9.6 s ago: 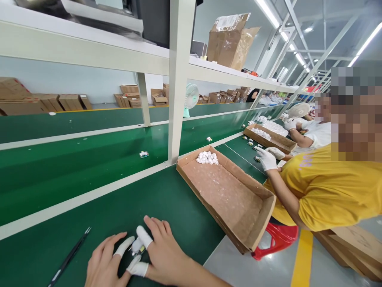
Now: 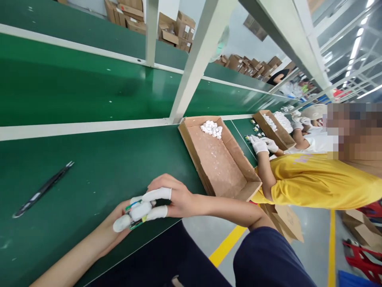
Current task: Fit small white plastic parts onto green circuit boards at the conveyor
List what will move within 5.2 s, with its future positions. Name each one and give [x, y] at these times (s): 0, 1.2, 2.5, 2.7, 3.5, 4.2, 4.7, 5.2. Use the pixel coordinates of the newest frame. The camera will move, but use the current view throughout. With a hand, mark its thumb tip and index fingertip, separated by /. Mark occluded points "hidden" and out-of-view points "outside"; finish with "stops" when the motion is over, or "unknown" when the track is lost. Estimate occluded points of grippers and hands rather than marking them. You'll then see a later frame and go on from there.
green circuit board with white cap: [137, 213] [114, 237] [119, 202] [126, 124] [188, 119] stops
right hand: [143, 221]/[142, 201] [148, 228]/[133, 212] [136, 201]/[125, 182] [130, 133]/[130, 122] [220, 139]/[218, 135] [149, 112]/[152, 107] [151, 125]/[154, 125] [218, 140]/[216, 136]

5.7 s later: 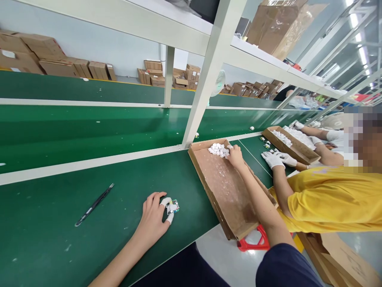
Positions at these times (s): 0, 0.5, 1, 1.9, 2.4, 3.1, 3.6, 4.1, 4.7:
green circuit board: [173, 206] [158, 217] [157, 219] [159, 217] [161, 218] [160, 216] [157, 220] [156, 219] [156, 215]
small white plastic part: hidden [227, 149] [162, 221] [163, 221] [163, 221] [163, 221] [161, 223] [160, 221] [157, 218]
left hand: [166, 213]/[169, 204] [153, 221]/[157, 214] [161, 225]/[159, 219] [160, 224]/[160, 216] [160, 225]/[161, 221] [160, 225]/[159, 216] [158, 226]/[157, 218] [161, 226]/[157, 214] [153, 220]/[154, 210]
right hand: [230, 154]/[228, 149] [227, 148]/[226, 150] [165, 220]/[171, 223] [162, 224]/[170, 216] [163, 228]/[167, 218] [162, 220]/[164, 215] [164, 228]/[163, 213] [164, 223]/[161, 219] [158, 224]/[161, 215]

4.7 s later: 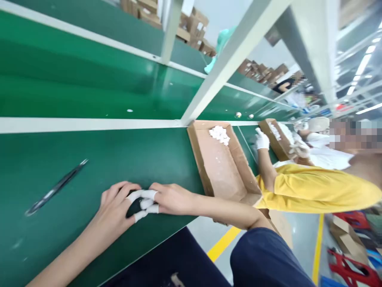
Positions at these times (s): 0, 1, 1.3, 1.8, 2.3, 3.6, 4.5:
green circuit board: [146, 203] [144, 198] [146, 196] [148, 195] [150, 193] [150, 195] [148, 203]
small white plastic part: [146, 204] [144, 199] [145, 196] [148, 197] hidden [148, 198] [150, 206]
left hand: [141, 206]/[143, 195] [135, 199]/[142, 194] [139, 199]/[142, 193] [136, 199]/[140, 190] [143, 202]/[141, 191] [140, 199]/[141, 190] [142, 210]/[147, 196]
right hand: [148, 212]/[151, 201] [148, 205]/[152, 198] [146, 207]/[149, 200] [144, 205]/[147, 192] [145, 201]/[144, 190] [158, 197]/[163, 197] [150, 202]/[150, 194]

